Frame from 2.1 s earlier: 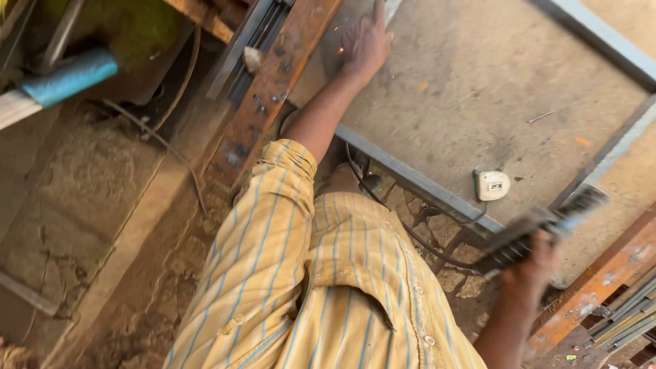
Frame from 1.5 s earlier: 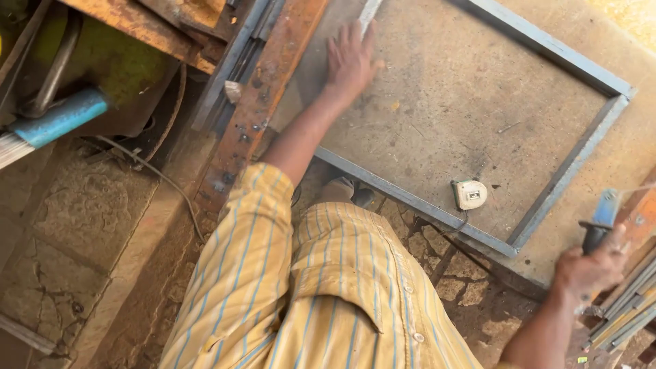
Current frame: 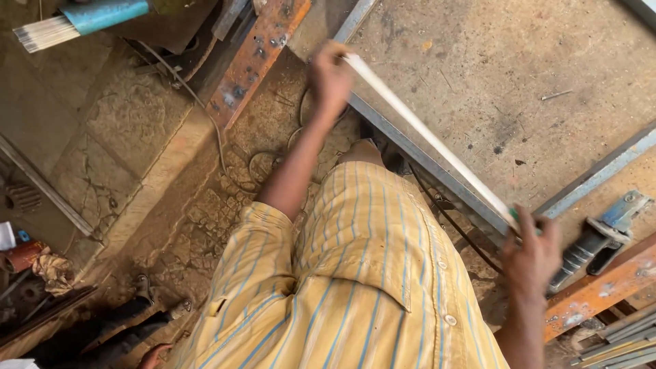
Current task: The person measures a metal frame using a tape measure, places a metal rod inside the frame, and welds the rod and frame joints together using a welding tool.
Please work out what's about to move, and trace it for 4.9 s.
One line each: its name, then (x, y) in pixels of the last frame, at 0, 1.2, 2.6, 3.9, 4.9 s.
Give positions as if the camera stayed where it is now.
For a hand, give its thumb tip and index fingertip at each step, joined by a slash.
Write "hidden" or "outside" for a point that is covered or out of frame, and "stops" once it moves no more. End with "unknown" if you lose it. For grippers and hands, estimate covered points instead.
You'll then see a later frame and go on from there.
blue and black welding electrode holder: (602, 237) (602, 237) (602, 237) (602, 237) outside
white and green tape measure: (519, 221) (575, 239) outside (498, 147) (498, 147)
left hand: (346, 63)/(350, 58) (314, 53)/(312, 49) outside outside outside
right hand: (511, 228)/(514, 210) (554, 252)/(542, 233) outside (565, 179)/(586, 174) (645, 196)/outside

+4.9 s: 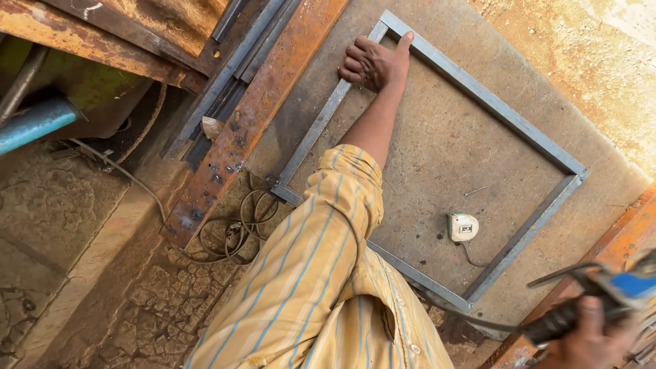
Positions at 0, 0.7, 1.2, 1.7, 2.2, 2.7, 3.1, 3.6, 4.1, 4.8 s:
blue and black welding electrode holder: (600, 299) (478, 71) (423, 68) (418, 71) (417, 70) (418, 71) (420, 70) (578, 166) outside outside
left hand: (412, 37)/(362, 48) (412, 39)/(364, 49) (404, 39)/(362, 45) (406, 44)/(364, 48) (372, 45)/(364, 46) (399, 55)/(365, 48) (405, 55)/(367, 49) (414, 43)/(368, 50) (422, 67)/(382, 42) (430, 167)/(419, 147)
right hand: (589, 301)/(618, 298) (476, 70)/(488, 56) (419, 71)/(426, 77) (415, 72)/(422, 77) (414, 71)/(420, 74) (415, 71)/(423, 77) (418, 71)/(426, 76) (615, 161)/(576, 142) outside outside

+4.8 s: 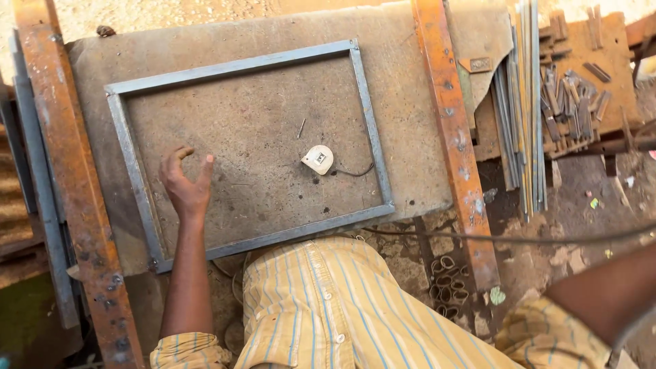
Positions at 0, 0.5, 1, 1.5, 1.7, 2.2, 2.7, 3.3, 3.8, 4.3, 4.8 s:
blue and black welding electrode holder: (505, 74) (508, 15) (499, 29) (476, 43) stops
white and green tape measure: (318, 159) (318, 159) (318, 159) (312, 168) (320, 165) (361, 196) (364, 211) (446, 240) (420, 225) (424, 227) (412, 206)
left hand: (212, 158)/(192, 152) (245, 180)/(229, 170) (267, 186)/(252, 169) (304, 179)/(325, 157) (309, 181)/(330, 159) (350, 212)/(369, 183) (306, 167)/(299, 148) (119, 106)/(121, 112) (193, 104)/(203, 103) (223, 114)/(227, 113) (196, 119)/(200, 118)
right hand: (606, 137)/(644, 100) (502, 44)/(518, 10) (488, 79)/(501, 49) (384, 141)/(390, 113) (343, 182)/(346, 143) (355, 204)/(356, 182) (355, 216)/(362, 199) (444, 240)/(435, 218) (419, 229)/(412, 210) (423, 236)/(413, 216) (412, 214)/(399, 202)

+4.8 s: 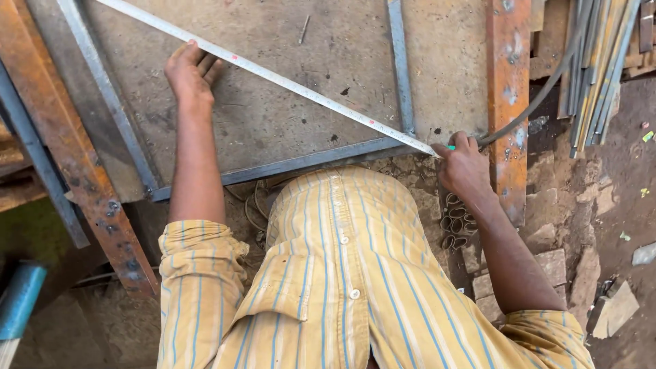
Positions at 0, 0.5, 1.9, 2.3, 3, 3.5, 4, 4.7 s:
white and green tape measure: (447, 152) (451, 152) (173, 178) (145, 223) (166, 189) (163, 188) (159, 208) (338, 114)
left hand: (192, 41)/(197, 40) (205, 38)/(210, 40) (190, 169)/(170, 154) (158, 213)/(150, 212) (165, 192)/(160, 188) (160, 188)/(154, 185) (170, 200)/(142, 192) (318, 98)/(321, 97)
right hand: (447, 162)/(433, 147) (449, 162)/(438, 147) (262, 41)/(266, 43) (293, 43)/(290, 48) (315, 19)/(312, 28) (310, 27)/(304, 36) (302, 32)/(296, 42) (325, 132)/(317, 91)

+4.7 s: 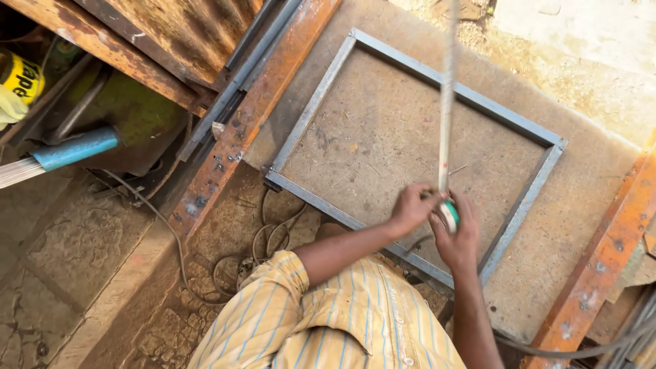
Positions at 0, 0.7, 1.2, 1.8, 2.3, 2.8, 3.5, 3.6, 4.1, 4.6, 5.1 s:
white and green tape measure: (448, 215) outside (498, 365) (505, 355) (494, 351) (476, 334) (517, 333) (508, 327) (454, 340) outside outside
left hand: (443, 198)/(442, 200) (430, 204)/(430, 207) (413, 183)/(413, 184) (417, 189)/(419, 193) (423, 191)/(422, 193) (423, 235)/(410, 223) (369, 211)/(363, 205) (339, 195)/(335, 192) (277, 159)/(275, 156) (411, 182)/(411, 174) (460, 198)/(462, 188)
right hand: (432, 218)/(451, 192) outside/(498, 349) (485, 366)/(491, 342) (492, 363)/(490, 343) (488, 366)/(496, 338) (468, 343)/(485, 308) (547, 322)/(533, 310) (543, 312)/(521, 302) (474, 322)/(471, 312) outside/(435, 363) outside

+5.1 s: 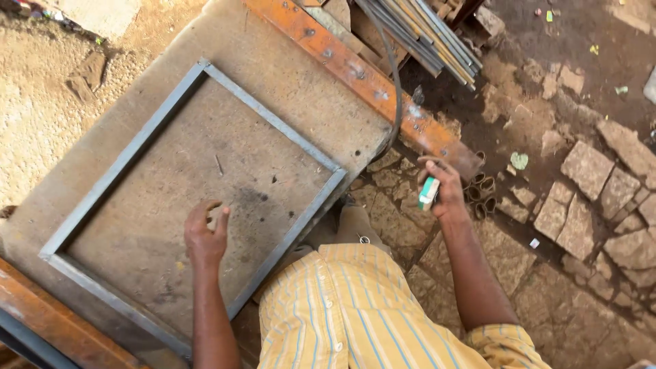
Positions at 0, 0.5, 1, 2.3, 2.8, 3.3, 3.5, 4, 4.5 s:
white and green tape measure: (428, 192) (475, 108) (445, 90) (518, 43) (422, 70) (312, 101) (265, 114) (290, 184) (281, 194)
flat metal rod: hidden hidden (422, 44) outside (376, 87) (274, 196) (200, 212) (167, 199) (176, 190)
left hand: (226, 204)/(216, 199) (266, 196)/(257, 192) (274, 195)/(265, 191) (275, 190)/(264, 187) (433, 159)/(414, 111) (284, 192)/(258, 176) (229, 224)/(208, 219) (191, 210)/(169, 207) (189, 196)/(170, 193)
right hand: (428, 161)/(421, 157) (483, 78)/(475, 75) (450, 69)/(444, 70) (546, 9)/(544, 8) unknown

